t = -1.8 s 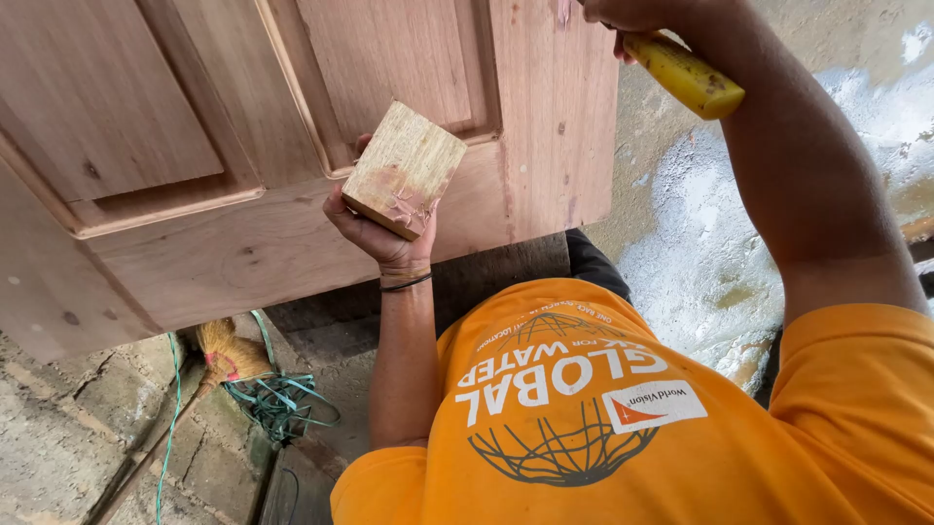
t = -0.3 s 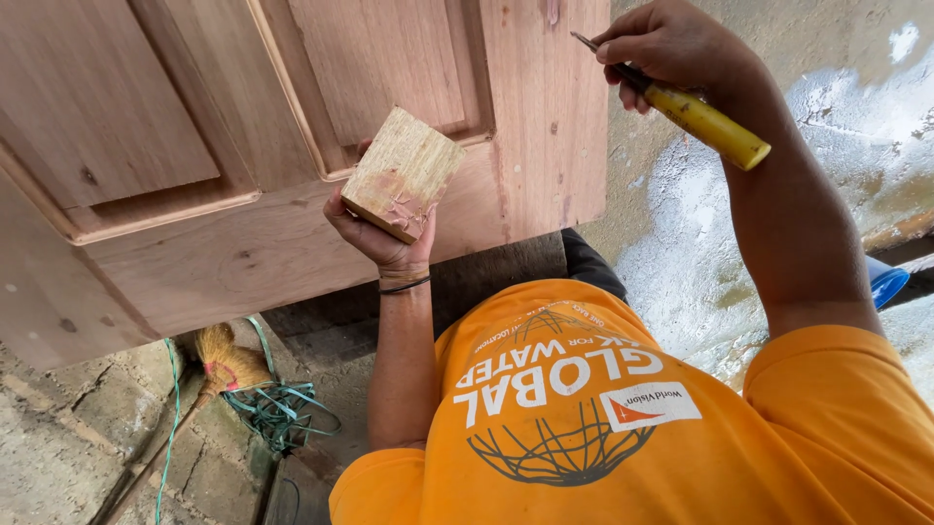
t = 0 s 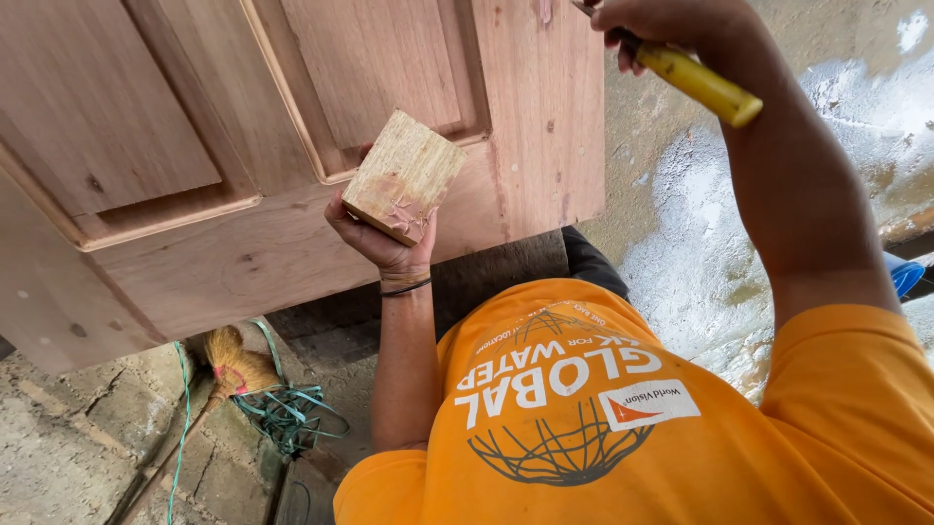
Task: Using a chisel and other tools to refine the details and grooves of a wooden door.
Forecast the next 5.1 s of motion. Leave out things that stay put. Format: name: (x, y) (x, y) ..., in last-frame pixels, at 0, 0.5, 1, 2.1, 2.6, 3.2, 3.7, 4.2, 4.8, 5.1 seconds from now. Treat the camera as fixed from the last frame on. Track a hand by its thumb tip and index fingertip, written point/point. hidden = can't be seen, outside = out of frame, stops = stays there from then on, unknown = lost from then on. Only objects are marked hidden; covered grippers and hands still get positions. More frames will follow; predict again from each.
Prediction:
wooden block with pink putty: (403, 176) (398, 180) (406, 201) (524, 293) (607, 323) (527, 334) (558, 324) (672, 222) outside outside
yellow-handled chisel: (654, 54) (632, 39) (620, 186) (675, 291) (711, 292) (713, 287) (732, 296) (842, 220) outside outside
left hand: (340, 195)/(368, 152) (331, 200)/(361, 149) (342, 219)/(368, 162) (478, 312)/(508, 270) (558, 339)/(591, 307) (500, 375)/(505, 325) (536, 353)/(538, 324) (633, 241)/(654, 214) outside outside
right hand: (596, 23)/(605, 34) (577, 3)/(578, 2) (573, 145)/(562, 132) (656, 251)/(637, 257) (694, 258)/(677, 268) (704, 265)/(678, 264) (728, 283)/(697, 270) (827, 240)/(815, 188) outside outside

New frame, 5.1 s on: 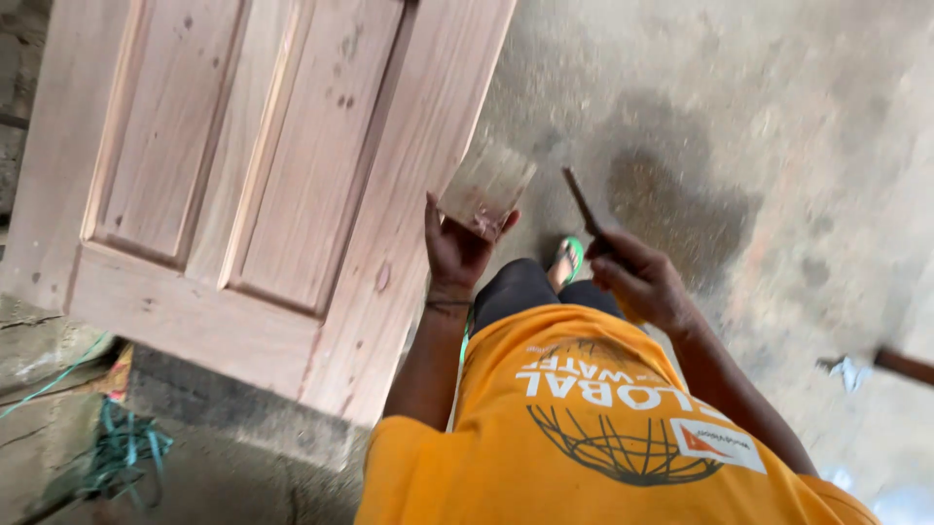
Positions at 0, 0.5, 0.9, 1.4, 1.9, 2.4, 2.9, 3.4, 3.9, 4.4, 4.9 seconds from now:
wooden block with pink putty: (486, 188) (522, 29) outside (421, 296) (344, 445) (239, 464) (175, 472) (112, 516) (94, 491) (175, 387) (176, 400)
yellow-handled chisel: (600, 238) (625, 58) outside (526, 156) (404, 358) (295, 408) (211, 432) (173, 469) (191, 423) (225, 418) outside
left hand: (429, 189)/(466, 182) (471, 55)/(492, 44) (452, 36)/(467, 9) (426, 345)/(415, 318) (350, 481)/(345, 453) (254, 492)/(252, 468) (198, 496)/(192, 473) outside/(126, 515) (100, 509)/(114, 480) (160, 394)/(178, 387) outside/(29, 495)
right hand: (593, 264)/(585, 240) (625, 76)/(611, 57) outside (534, 153)/(511, 167) (405, 353)/(386, 368) (306, 416)/(281, 410) (223, 432)/(199, 436) (186, 470)/(161, 478) (200, 427)/(179, 425) (213, 413)/(214, 406) (10, 523)/outside

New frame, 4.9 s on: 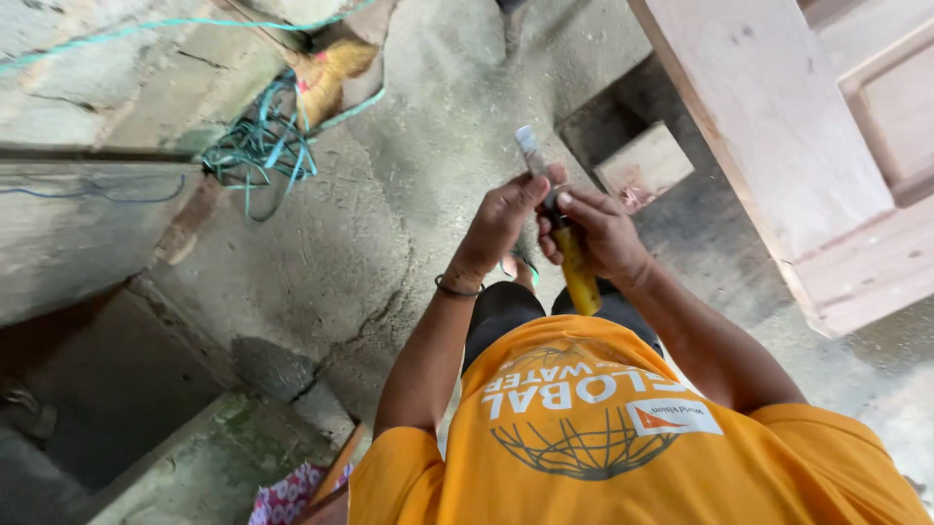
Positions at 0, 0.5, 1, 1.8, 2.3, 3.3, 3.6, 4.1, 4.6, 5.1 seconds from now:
yellow-handled chisel: (559, 223) (366, 86) outside outside outside outside outside outside outside outside
left hand: (543, 170)/(554, 178) (354, 40)/(380, 57) outside outside outside outside outside outside outside outside
right hand: (558, 201)/(545, 204) outside outside outside outside outside outside outside outside outside

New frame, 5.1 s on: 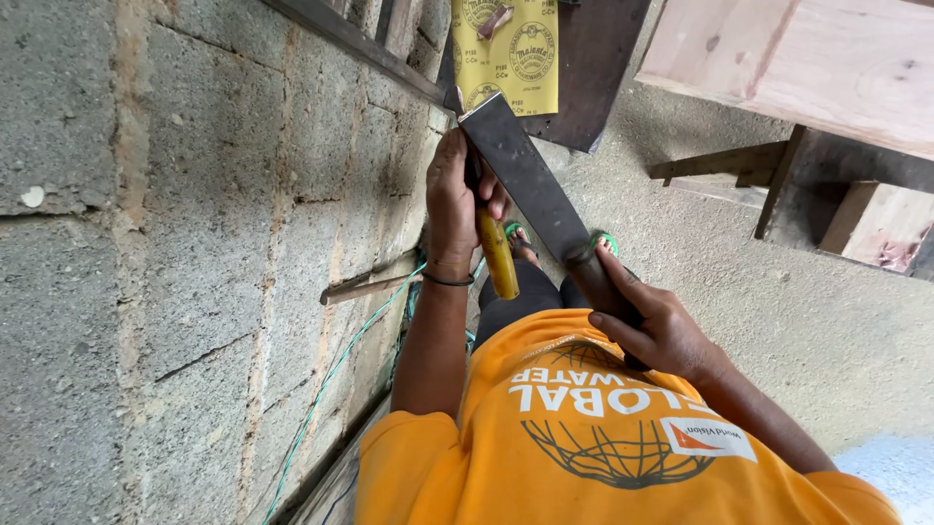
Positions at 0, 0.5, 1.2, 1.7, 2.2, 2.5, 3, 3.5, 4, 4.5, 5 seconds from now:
yellow-handled chisel: (483, 204) (491, 214) (482, 210) (470, 211) (505, 219) (468, 213) (469, 206) (472, 208) (461, 216) stops
broad dark knife with wooden handle: (553, 222) (543, 197) (550, 194) (538, 219) (545, 166) (553, 193) (565, 206) (550, 228) (534, 223) (569, 163) (539, 231)
left hand: (460, 130)/(481, 158) (474, 154)/(489, 186) (453, 146)/(478, 169) (441, 138)/(468, 170) (483, 157)/(505, 181) (440, 145)/(463, 144) (441, 136)/(470, 135) (439, 139)/(457, 149) (424, 144)/(445, 157) (432, 151)/(458, 168) (424, 151)/(454, 161)
right hand: (599, 320)/(602, 251) (580, 305)/(587, 237) (591, 302)/(596, 229) (593, 316)/(593, 248) (577, 281)/(589, 208) (592, 304)/(599, 230) (603, 313)/(610, 239) (596, 323)/(599, 255) (581, 314)/(580, 247) (598, 282)/(610, 204) (588, 325)/(588, 258)

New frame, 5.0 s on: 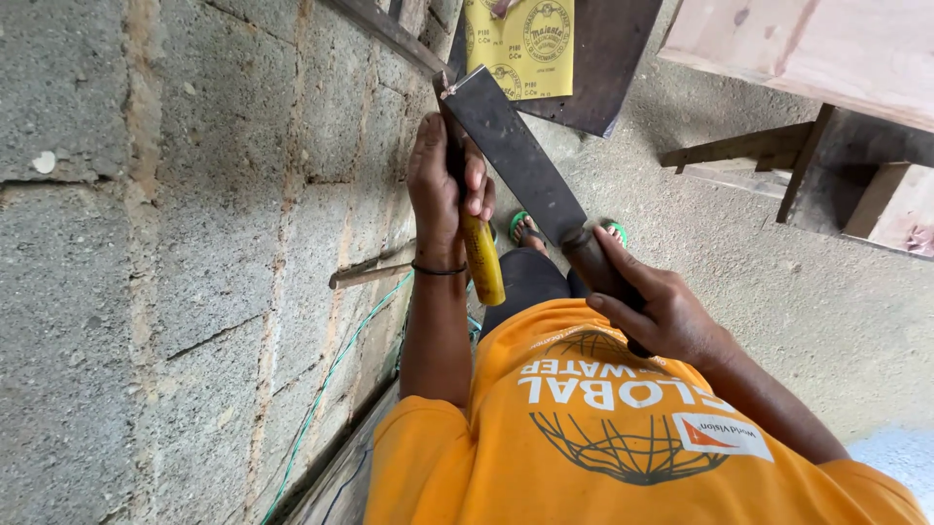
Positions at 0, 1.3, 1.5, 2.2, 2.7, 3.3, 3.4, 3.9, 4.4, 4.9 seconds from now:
yellow-handled chisel: (468, 197) (465, 207) (460, 215) (462, 209) (500, 221) (467, 209) (461, 208) (491, 219) (462, 212) (458, 212)
broad dark knife with wooden handle: (549, 207) (543, 218) (531, 222) (552, 221) (555, 168) (547, 213) (542, 212) (548, 181) (547, 224) (534, 210)
left hand: (434, 121)/(464, 132) (430, 145)/(450, 160) (418, 143)/(449, 167) (424, 140)/(451, 158) (478, 151)/(494, 171) (429, 136)/(454, 160) (425, 139)/(443, 157) (465, 153)/(483, 171) (426, 138)/(446, 159) (414, 134)/(460, 191)
right hand: (598, 303)/(599, 233) (594, 315)/(596, 247) (573, 319)/(575, 252) (606, 314)/(604, 245) (600, 283)/(605, 207) (604, 307)/(604, 238) (598, 305)/(595, 233) (594, 284)/(598, 212) (603, 314)/(601, 243) (591, 301)/(592, 232)

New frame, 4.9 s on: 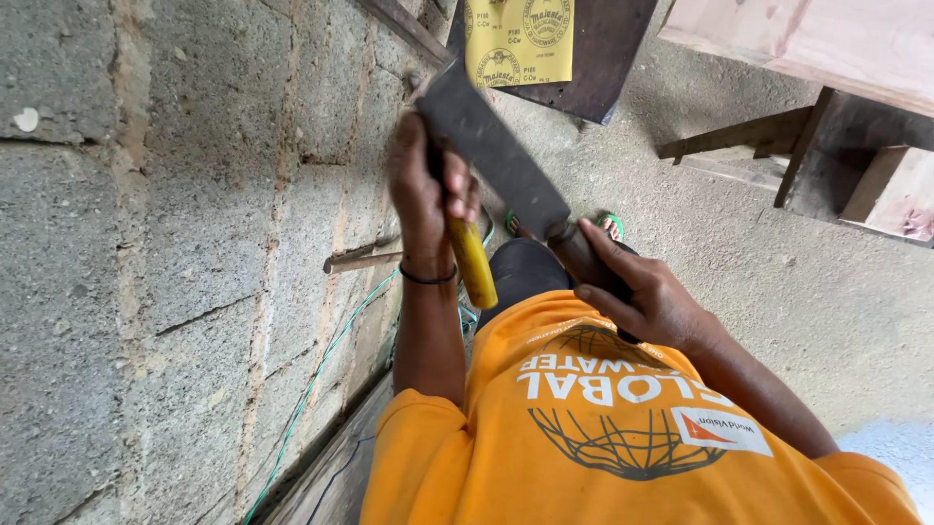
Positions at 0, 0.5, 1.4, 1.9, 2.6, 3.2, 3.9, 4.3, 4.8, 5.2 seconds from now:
yellow-handled chisel: (452, 198) (475, 198) (475, 166) (474, 165) (476, 168) (465, 178) (467, 169) stops
broad dark knife with wooden handle: (530, 200) (553, 190) (566, 191) (567, 184) (576, 190) (578, 198) (588, 194) stops
left hand: (409, 118)/(455, 178) (441, 125)/(462, 139) (466, 113)/(479, 136) (468, 102)/(483, 127) (472, 117)/(492, 120) (476, 123)/(490, 138) (490, 113)/(490, 126) (483, 111)/(491, 123) (481, 114)/(492, 131) (491, 107)/(489, 122)
right hand: (586, 292)/(587, 222) (603, 289)/(604, 219) (616, 296)/(624, 219) (617, 291)/(625, 212) (624, 297)/(632, 216) (633, 305)/(637, 231) (638, 306)/(649, 228) stops

